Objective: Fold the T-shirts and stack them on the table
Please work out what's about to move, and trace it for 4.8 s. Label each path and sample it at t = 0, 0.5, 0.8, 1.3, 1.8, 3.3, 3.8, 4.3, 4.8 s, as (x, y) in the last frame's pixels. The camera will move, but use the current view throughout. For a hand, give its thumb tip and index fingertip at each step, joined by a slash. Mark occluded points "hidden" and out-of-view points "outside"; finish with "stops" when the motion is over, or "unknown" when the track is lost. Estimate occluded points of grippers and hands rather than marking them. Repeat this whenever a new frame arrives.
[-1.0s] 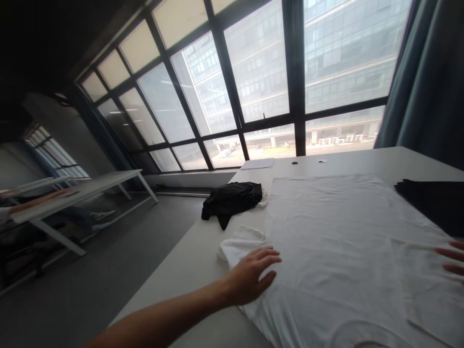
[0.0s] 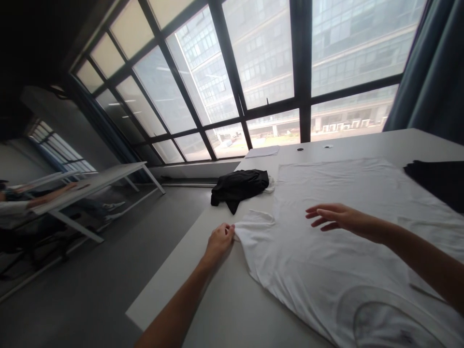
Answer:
white T-shirt: (341, 232) (346, 236) (348, 234) (347, 229) (348, 228) (350, 227) (349, 225) (351, 224) (347, 223)
left hand: (233, 226)/(232, 233) (245, 214)/(242, 215) (275, 219)/(274, 216) (276, 215)/(281, 215) (284, 235)/(290, 221) (282, 229)/(286, 218) (287, 234)/(289, 220) (274, 218)/(276, 212) (287, 233)/(291, 220)
right hand: (316, 211)/(308, 214) (311, 223)/(308, 223) (298, 215)/(296, 222) (301, 239)/(296, 217) (304, 236)/(305, 211) (312, 231)/(308, 221) (309, 228)/(305, 217) (314, 230)/(314, 212) (320, 233)/(312, 216)

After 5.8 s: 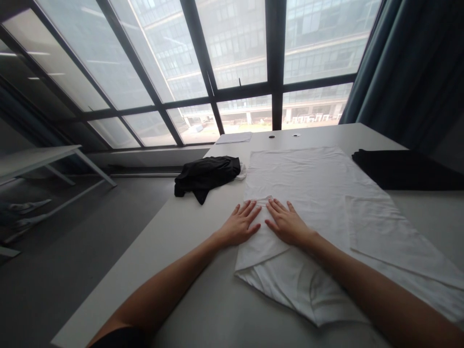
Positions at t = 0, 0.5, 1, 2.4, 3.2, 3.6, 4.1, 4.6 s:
right hand: (266, 218)/(265, 202) (259, 215)/(258, 199) (266, 209)/(266, 193) (274, 196)/(270, 188) (292, 186)/(284, 174) (274, 216)/(268, 202) stops

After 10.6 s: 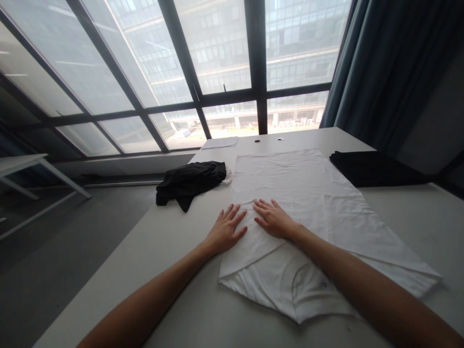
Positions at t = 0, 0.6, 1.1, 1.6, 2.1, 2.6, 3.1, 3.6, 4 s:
right hand: (255, 219)/(251, 206) (256, 219)/(251, 206) (256, 219)/(251, 206) (256, 219)/(251, 206) (255, 219)/(252, 205) (255, 207)/(249, 195) (252, 213)/(250, 198) (261, 207)/(254, 193) (274, 203)/(267, 188)

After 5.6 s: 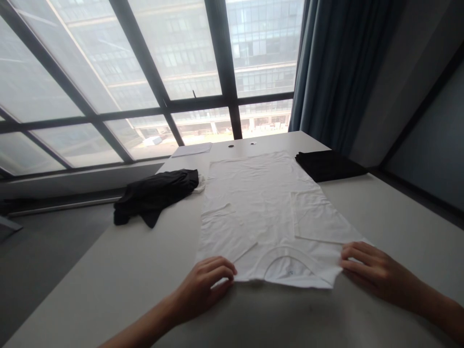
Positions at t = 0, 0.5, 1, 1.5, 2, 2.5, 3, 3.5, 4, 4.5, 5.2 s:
white T-shirt: (265, 211) (262, 201) (261, 198) (262, 198) (261, 197) (260, 186) stops
left hand: (230, 282)/(232, 285) (222, 217)/(221, 221) (218, 213)/(214, 219) (210, 232)/(199, 237) (208, 229)/(204, 231) (210, 197)/(205, 197) (213, 192)/(206, 193) (216, 189)/(209, 190) (220, 186)/(217, 180) (257, 193)/(255, 184) unknown
right hand: (348, 268)/(340, 269) (309, 192)/(308, 195) (309, 193)/(312, 197) (316, 202)/(325, 204) (318, 196)/(322, 198) (303, 170)/(306, 171) (300, 169)/(301, 169) (301, 170)/(301, 171) (294, 176)/(294, 172) (261, 188)/(260, 180) (287, 180)/(288, 174)

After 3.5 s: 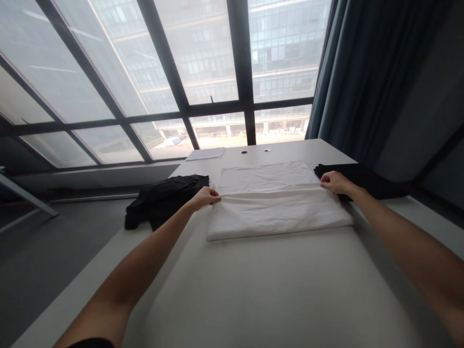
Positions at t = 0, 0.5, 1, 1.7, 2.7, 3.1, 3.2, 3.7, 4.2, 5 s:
left hand: (226, 200)/(219, 200) (231, 197)/(227, 190) (270, 208)/(268, 197) unknown
right hand: (321, 185)/(322, 185) (312, 191)/(313, 186) (274, 201)/(274, 192) (304, 195)/(306, 187) (299, 201)/(298, 193) (298, 201)/(298, 193) (298, 201)/(298, 193) (298, 201)/(297, 193) (301, 198)/(301, 190) (297, 201)/(296, 192)

